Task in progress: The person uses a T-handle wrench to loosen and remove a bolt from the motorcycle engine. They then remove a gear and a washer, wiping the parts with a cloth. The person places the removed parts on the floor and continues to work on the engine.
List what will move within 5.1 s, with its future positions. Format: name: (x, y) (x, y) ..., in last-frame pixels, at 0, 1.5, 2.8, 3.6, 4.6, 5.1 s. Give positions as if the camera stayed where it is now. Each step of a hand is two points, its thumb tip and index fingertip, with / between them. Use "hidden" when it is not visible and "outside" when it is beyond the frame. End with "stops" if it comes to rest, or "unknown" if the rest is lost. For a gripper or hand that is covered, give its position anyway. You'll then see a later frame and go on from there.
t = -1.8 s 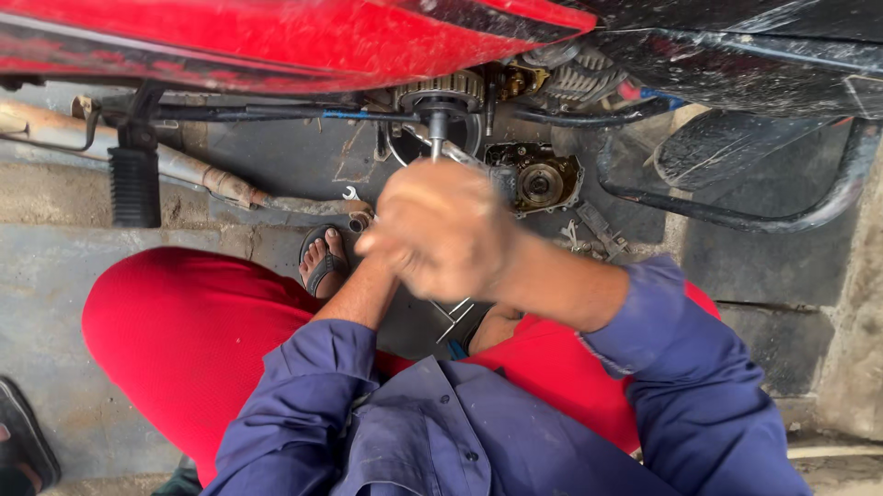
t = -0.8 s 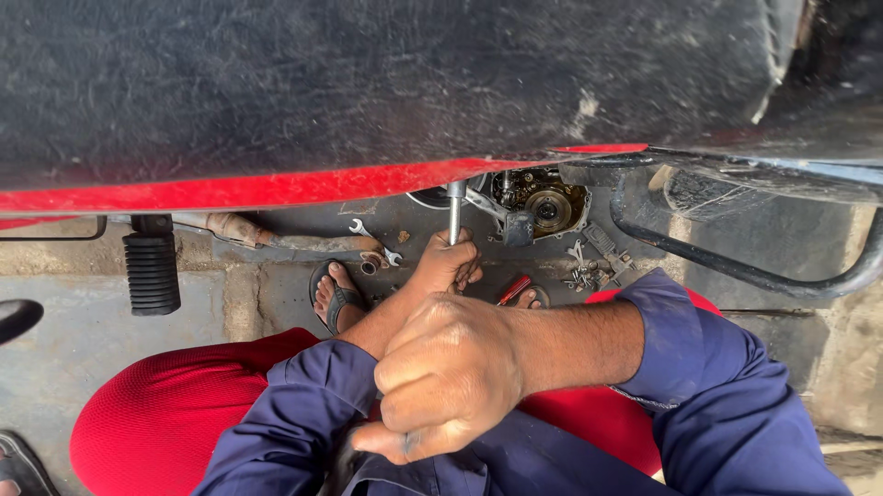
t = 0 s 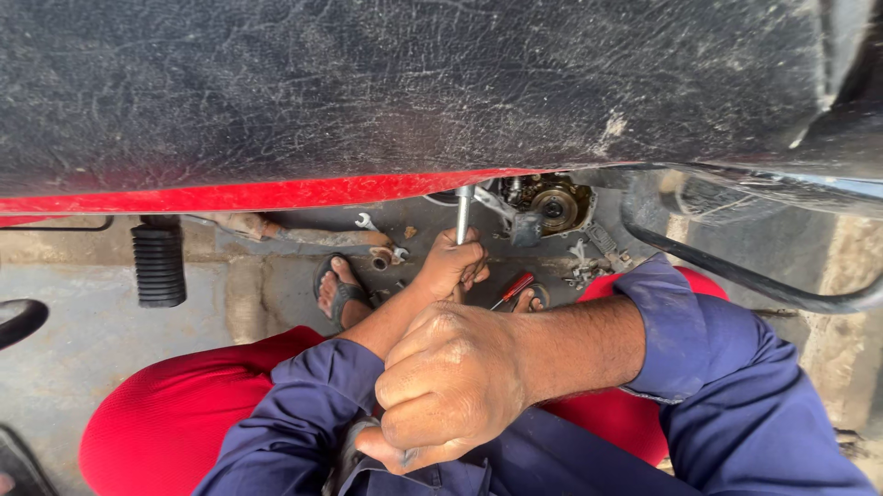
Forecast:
steel T-handle wrench: (462, 227) (394, 274) (421, 293) (418, 286) (461, 334) (461, 311)
dark blue metal holding bar: (358, 174) (358, 174) (358, 174) (407, 157) (448, 267) (411, 299)
steel socket: (465, 192) (491, 174) (446, 144) (443, 140) stops
left hand: (484, 248)/(466, 253) (501, 210)/(495, 219) (344, 173)/(341, 135) (424, 156)/(429, 147) (457, 269)/(446, 256) (426, 292)/(427, 285)
right hand: (364, 448)/(439, 415) (399, 284)/(401, 267) (458, 209)/(442, 210) (459, 207)/(444, 209) (450, 273)/(448, 284) (475, 247)/(477, 250)

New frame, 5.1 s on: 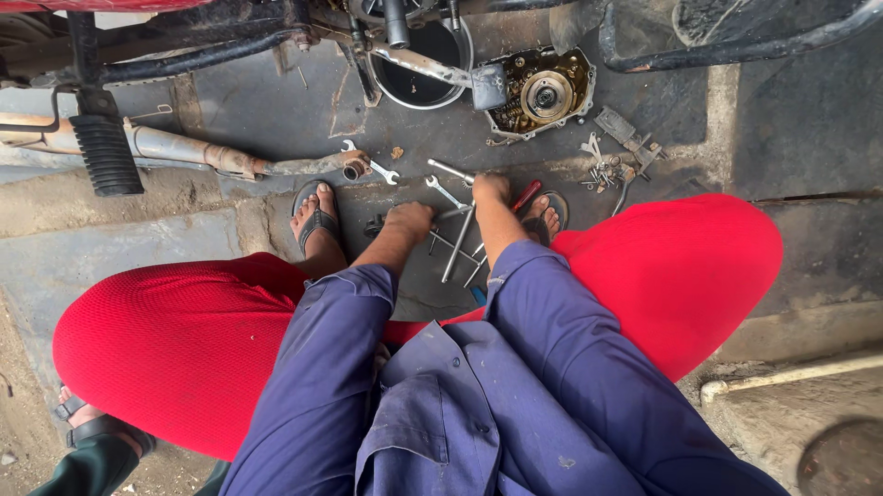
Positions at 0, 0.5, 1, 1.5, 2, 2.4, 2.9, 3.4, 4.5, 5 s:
steel T-handle wrench: (464, 229) (444, 240) stops
steel socket: (396, 25) (396, 25) (392, 27) (389, 25) (400, 171) hidden hidden hidden hidden hidden
left hand: (433, 220)/(436, 215) (366, 219)/(369, 213) (270, 193)/(265, 175) (265, 185)/(257, 171) (274, 180)/(267, 166) (275, 181)/(269, 164) (252, 183)/(247, 165) (265, 179)/(259, 165) (316, 38)/(344, 50) (298, 44)/(333, 64)
right hand: (474, 163)/(480, 168) (414, 25)/(370, 41) (409, 22)/(378, 30) (394, 25)/(396, 11) (402, 136)/(403, 141) (397, 73)/(386, 82) (400, 7)/(373, 11) (386, 4)/(373, 6) (403, 4)/(388, 11) (407, 2)/(392, 8)

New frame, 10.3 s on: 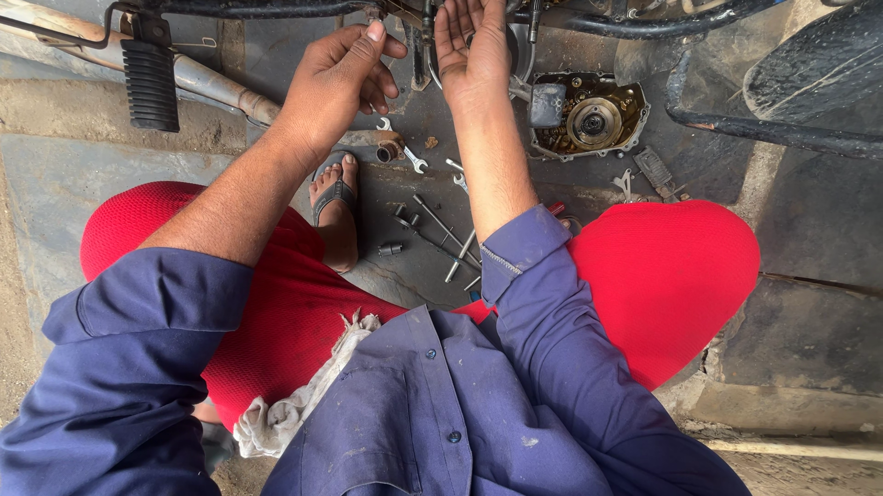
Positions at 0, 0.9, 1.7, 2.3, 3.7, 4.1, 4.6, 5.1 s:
left hand: (373, 27)/(401, 56) (374, 27)/(404, 57) (376, 26)/(405, 57) (377, 24)/(403, 54) (438, 7)/(443, 27) (443, 3)/(449, 18) (448, 12)/(449, 25) (451, 15)/(453, 31)
right hand: outside (478, 17)/(458, 7) outside outside/(463, 0) (489, 3)/(486, 26) (497, 2)/(488, 22) outside/(480, 22) outside/(483, 20)

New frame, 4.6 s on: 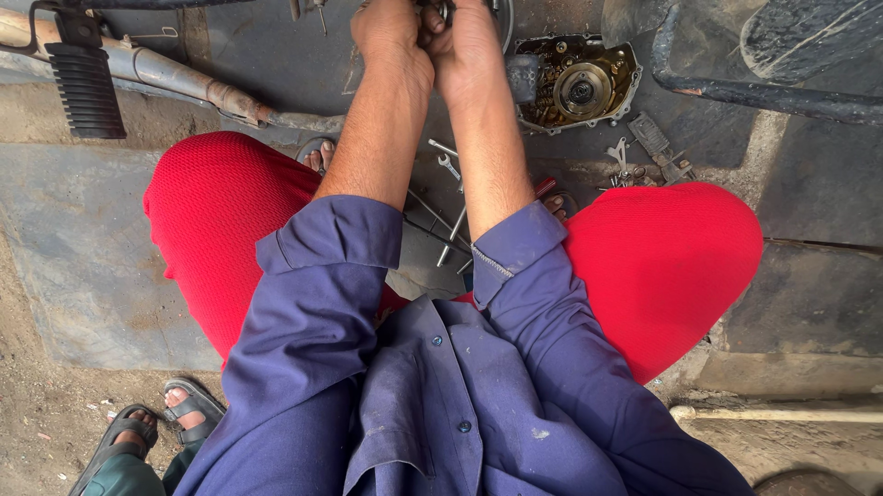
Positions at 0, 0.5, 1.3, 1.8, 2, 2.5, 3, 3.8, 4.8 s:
small round lock nut: (446, 12) (451, 12) (455, 20) (456, 31) hidden hidden hidden hidden hidden
silver clutch hub with plates: hidden hidden hidden hidden (428, 29) (383, 107) (409, 153) (556, 91) (532, 108)
left hand: outside outside/(418, 2) outside/(421, 8) outside outside/(432, 0) (370, 68)/(407, 38) (418, 96)/(441, 110) (509, 130)/(497, 117) (291, 140)/(290, 93)
right hand: outside outside outside outside/(451, 10) (437, 24)/(439, 27) (442, 116)/(442, 112) (414, 183)/(438, 127) (555, 87)/(582, 87) (558, 93)/(578, 92)

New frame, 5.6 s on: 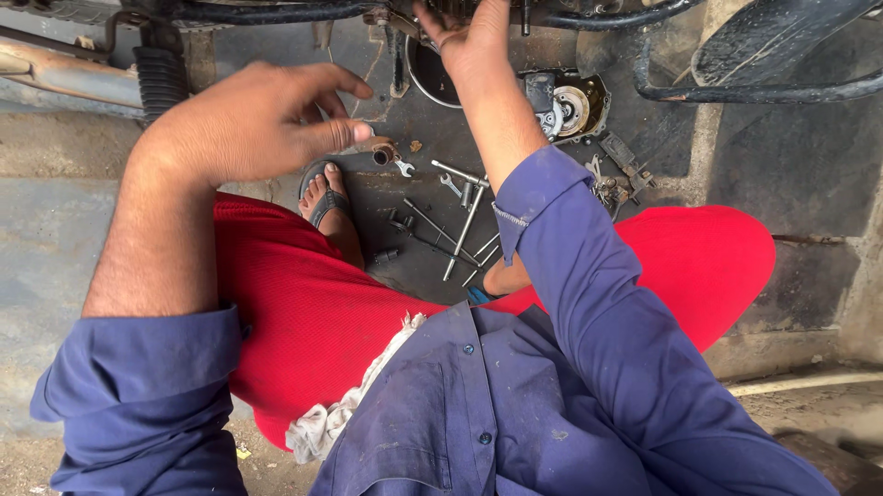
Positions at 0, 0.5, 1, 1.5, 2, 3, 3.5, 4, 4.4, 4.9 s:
clutch basket with large gear: (453, 10) (467, 29) (463, 117) (483, 132) (477, 148) (504, 167) (579, 93) (594, 94) (587, 109) (587, 109)
left hand: (366, 134)/(361, 90) (353, 117)/(347, 77) (388, 148)/(381, 79) (406, 147)/(407, 86) (416, 173)/(423, 103) (366, 152)/(366, 102) (348, 163)/(343, 123) (362, 167)/(358, 125) (412, 158)/(405, 117) (428, 26)/outside
right hand: outside (496, 7)/(469, 14) (470, 90)/(393, 96) (450, 90)/(367, 110) (441, 103)/(375, 107) (456, 170)/(479, 154) (534, 130)/(577, 74) (521, 128)/(565, 78) (455, 166)/(457, 135) (490, 237)/(474, 208)

